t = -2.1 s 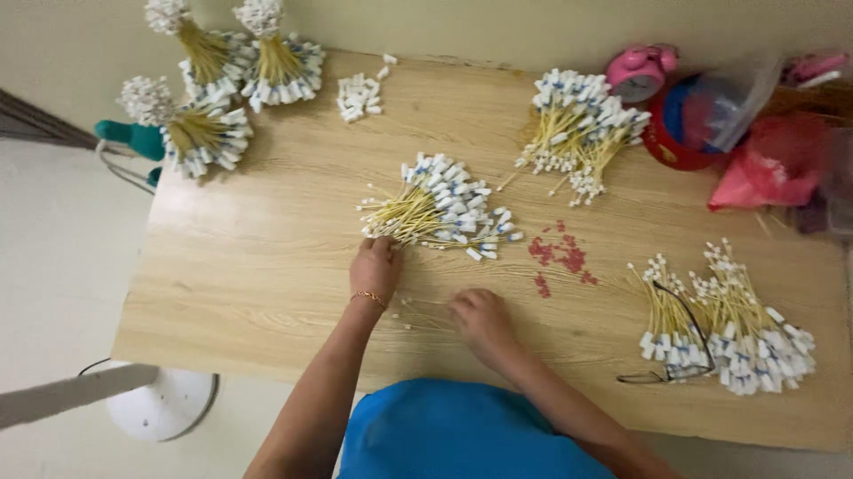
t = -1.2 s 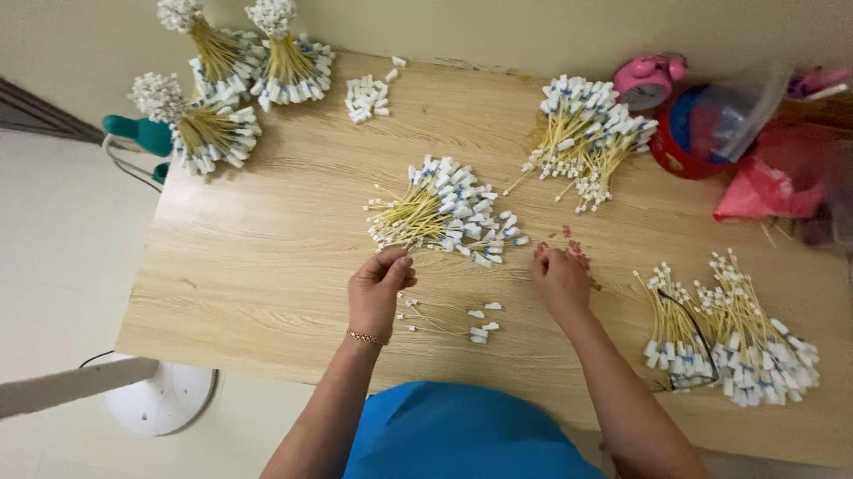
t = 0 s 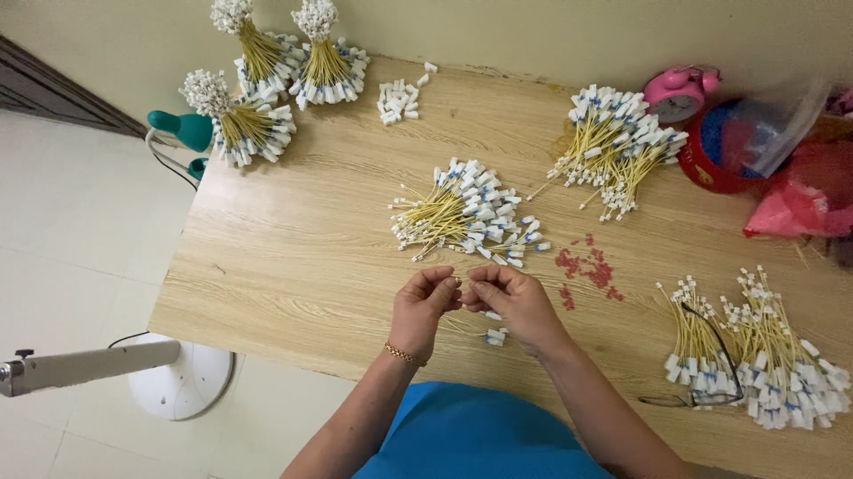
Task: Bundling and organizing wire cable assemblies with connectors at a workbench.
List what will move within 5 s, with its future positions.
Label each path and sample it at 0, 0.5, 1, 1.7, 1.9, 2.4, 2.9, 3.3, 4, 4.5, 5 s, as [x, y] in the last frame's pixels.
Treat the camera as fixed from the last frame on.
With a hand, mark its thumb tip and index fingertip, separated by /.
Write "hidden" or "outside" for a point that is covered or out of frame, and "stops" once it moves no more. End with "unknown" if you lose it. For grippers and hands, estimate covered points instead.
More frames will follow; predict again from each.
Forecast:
yellow wire with white connectors: [477, 281] [477, 281] [474, 281] [472, 291] [472, 292] [471, 295] [469, 297] [477, 295] [477, 295] [477, 295] hidden
yellow wire with white connectors: hidden hidden hidden hidden hidden hidden hidden hidden [442, 249] [480, 261] [488, 272]
small red plastic clip: hidden hidden hidden hidden hidden hidden hidden hidden [569, 273] [483, 284] [463, 280]
left hand: [450, 282]/[452, 275] [451, 281]/[449, 270] [451, 282]/[448, 269] [453, 289]/[453, 272] [454, 290]/[454, 270] [451, 290]/[452, 270] [448, 299]/[448, 281] [410, 278]/[406, 268] [417, 262]/[410, 262] [435, 272]/[440, 268] [450, 282]/[448, 269]
right hand: [478, 284]/[471, 279] [481, 282]/[474, 276] [473, 284]/[471, 277] [466, 293]/[467, 288] [467, 293]/[467, 288] [469, 295]/[464, 289] [460, 302]/[459, 297] [580, 286]/[582, 281] [566, 278]/[574, 281] [494, 282]/[488, 275] [470, 287]/[467, 278]

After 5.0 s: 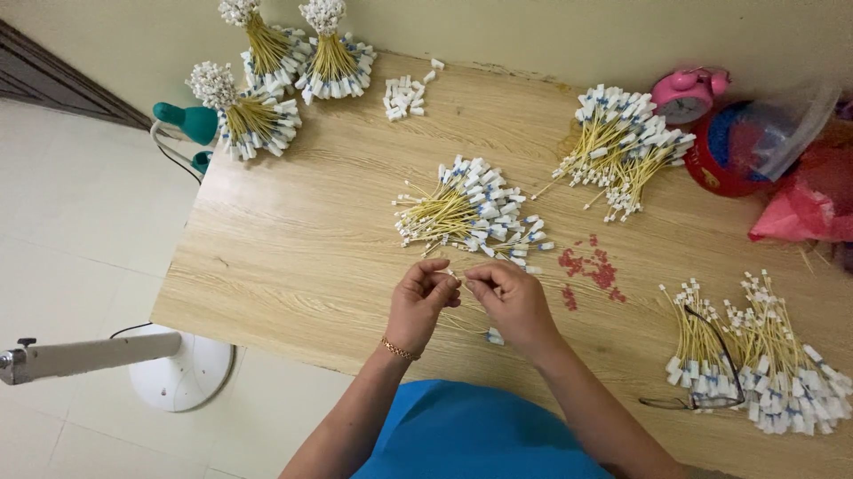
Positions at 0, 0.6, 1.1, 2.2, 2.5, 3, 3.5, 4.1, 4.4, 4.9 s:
yellow wire with white connectors: [488, 270] [475, 285] [473, 291] [470, 299] [467, 296] [467, 315] stops
yellow wire with white connectors: hidden hidden hidden hidden hidden hidden hidden [448, 244] [450, 242] [465, 250]
small red plastic clip: [462, 278] [463, 290] [462, 290] [458, 297] hidden hidden hidden hidden hidden hidden
left hand: [450, 280]/[449, 266] [456, 288]/[453, 262] [453, 287]/[449, 258] [450, 296]/[450, 264] [450, 299]/[452, 270] [421, 268]/[415, 257] [409, 250]/[406, 249] [417, 257]/[420, 253] [431, 271]/[430, 263] [440, 273]/[444, 266]
right hand: [470, 285]/[467, 276] [468, 293]/[469, 286] [468, 293]/[464, 287] [466, 301]/[460, 299] [460, 300]/[455, 295] [470, 333]/[468, 317] [581, 300]/[584, 293] [573, 296]/[579, 293] [560, 282]/[567, 292] [567, 279]/[566, 281]

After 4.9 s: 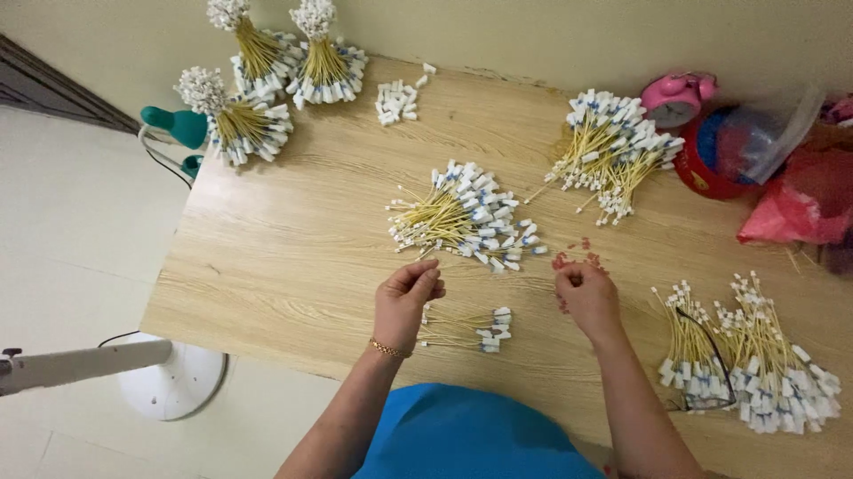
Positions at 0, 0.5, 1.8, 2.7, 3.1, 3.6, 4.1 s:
yellow wire with white connectors: [456, 249] [485, 269] [475, 303] [462, 318] stops
yellow wire with white connectors: hidden hidden hidden hidden [443, 231] [448, 249] [445, 258]
small red plastic clip: [558, 269] [489, 277] [462, 301] hidden hidden hidden hidden
left hand: [431, 273]/[435, 265] [449, 285]/[446, 270] [456, 304]/[456, 277] [412, 243]/[409, 232] [418, 239]/[413, 230] [412, 256]/[412, 247] [412, 263]/[415, 254]
right hand: [557, 277]/[556, 279] [499, 279]/[493, 271] [468, 307]/[463, 302] [585, 310]/[589, 305] [576, 306]/[580, 301] [566, 313]/[571, 307] [573, 308]/[581, 306]

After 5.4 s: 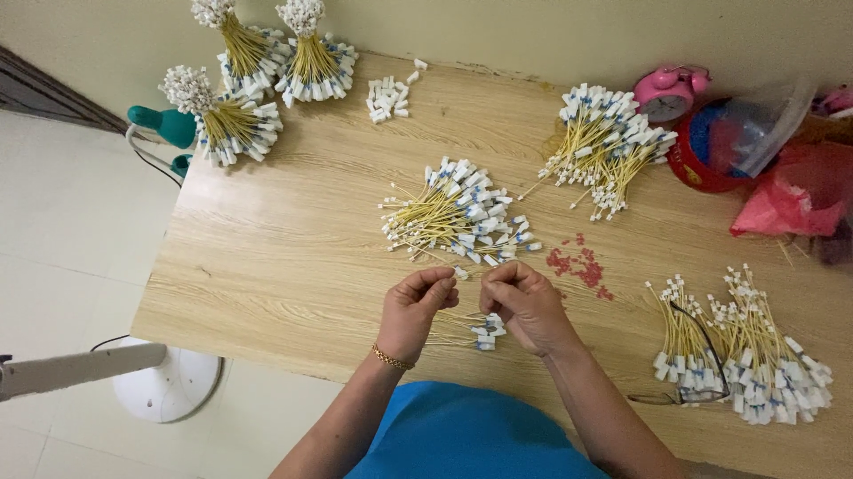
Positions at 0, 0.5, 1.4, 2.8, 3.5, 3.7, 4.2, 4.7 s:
yellow wire with white connectors: [450, 273] [451, 281] [469, 303] [458, 313] [455, 325] [455, 325] hidden hidden
yellow wire with white connectors: hidden hidden hidden hidden [431, 251] [436, 258] [436, 263] [445, 273]
small red plastic clip: [485, 282] [468, 289] [452, 296] hidden hidden hidden hidden hidden
small red plastic clip: hidden hidden hidden hidden hidden hidden [568, 303] [448, 284]
left hand: [447, 281]/[453, 276] [444, 288]/[445, 276] [447, 298]/[448, 275] [403, 255]/[407, 248] [408, 250]/[408, 245] [404, 273]/[409, 267] [406, 271]/[415, 268] [419, 278]/[427, 273]
right hand: [494, 285]/[495, 283] [476, 289]/[473, 288] [458, 301]/[458, 292] [456, 323]/[452, 312] [559, 325]/[566, 319] [556, 314]/[561, 311] [567, 305]/[568, 306] [457, 286]/[451, 281]

